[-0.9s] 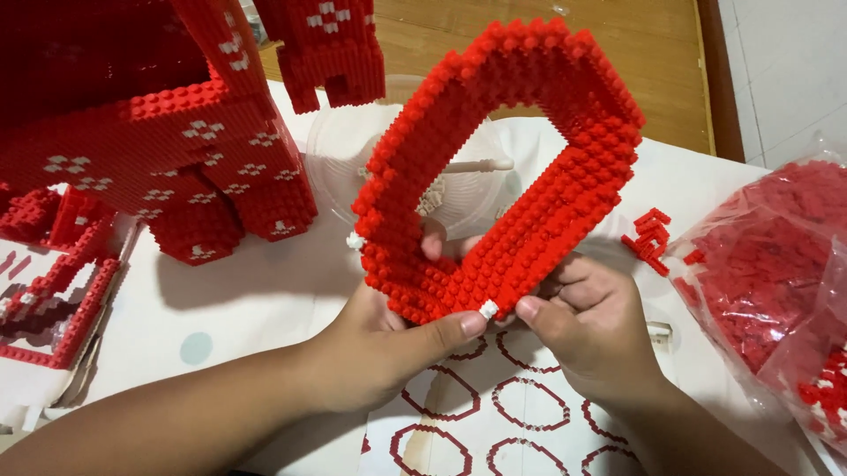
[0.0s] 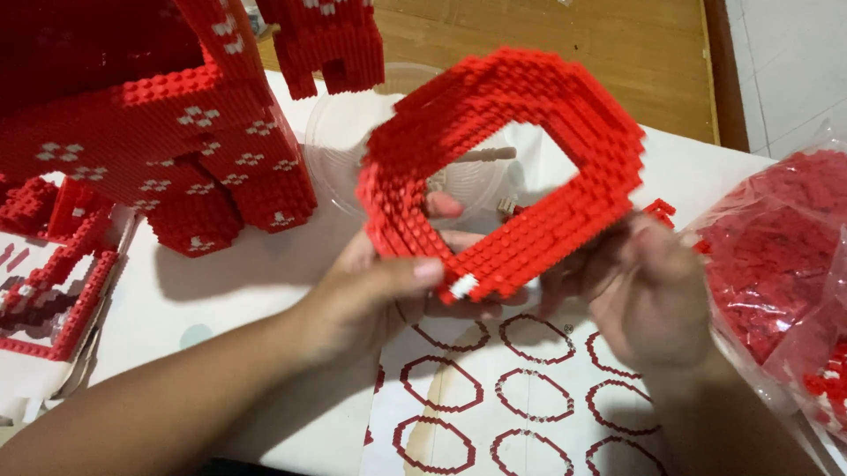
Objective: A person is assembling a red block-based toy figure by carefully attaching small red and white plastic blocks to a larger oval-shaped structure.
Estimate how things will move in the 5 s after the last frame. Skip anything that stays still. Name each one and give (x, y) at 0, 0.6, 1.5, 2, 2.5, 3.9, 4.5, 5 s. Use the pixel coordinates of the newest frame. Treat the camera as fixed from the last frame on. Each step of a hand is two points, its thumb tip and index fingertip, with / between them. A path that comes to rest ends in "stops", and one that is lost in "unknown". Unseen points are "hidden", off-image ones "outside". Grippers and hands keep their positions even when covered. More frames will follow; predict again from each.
red oval block structure: (500, 175) (546, 171) (571, 143) (563, 156) (556, 152) (519, 121) stops
small red block piece: hidden hidden hidden hidden hidden hidden (653, 213) (691, 162)
left hand: (440, 258)/(462, 213) (469, 257)/(478, 184) (477, 220)/(480, 138) (476, 228)/(470, 145) (473, 219)/(473, 146) (443, 172)/(460, 140) (439, 171)/(460, 141) (442, 178)/(471, 174)
right hand: (623, 241)/(538, 224) (673, 184)/(600, 169) (733, 175)/(627, 166) (732, 196)/(629, 187) (726, 193)/(618, 183) (624, 203)/(633, 191) (642, 225)/(651, 217) (669, 183)/(683, 187)

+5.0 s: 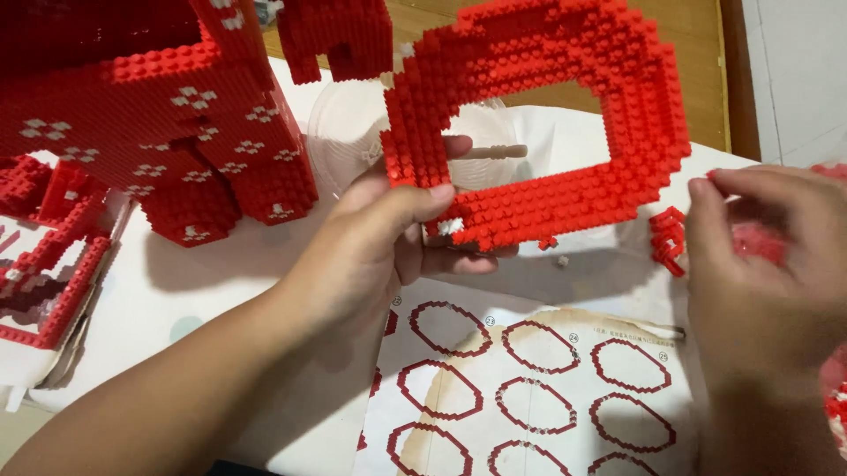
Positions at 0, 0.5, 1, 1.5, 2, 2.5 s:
red oval block structure: (535, 122) (566, 174) (562, 176) stops
small red block piece: (712, 175) (559, 270) (544, 283) stops
left hand: (446, 183)/(477, 179) (484, 233)/(498, 186) stops
right hand: (688, 196)/(702, 201) (537, 301)/(564, 281) (546, 308)/(551, 297) (535, 312)/(545, 299) (539, 311)/(551, 301) (540, 308)/(553, 303)

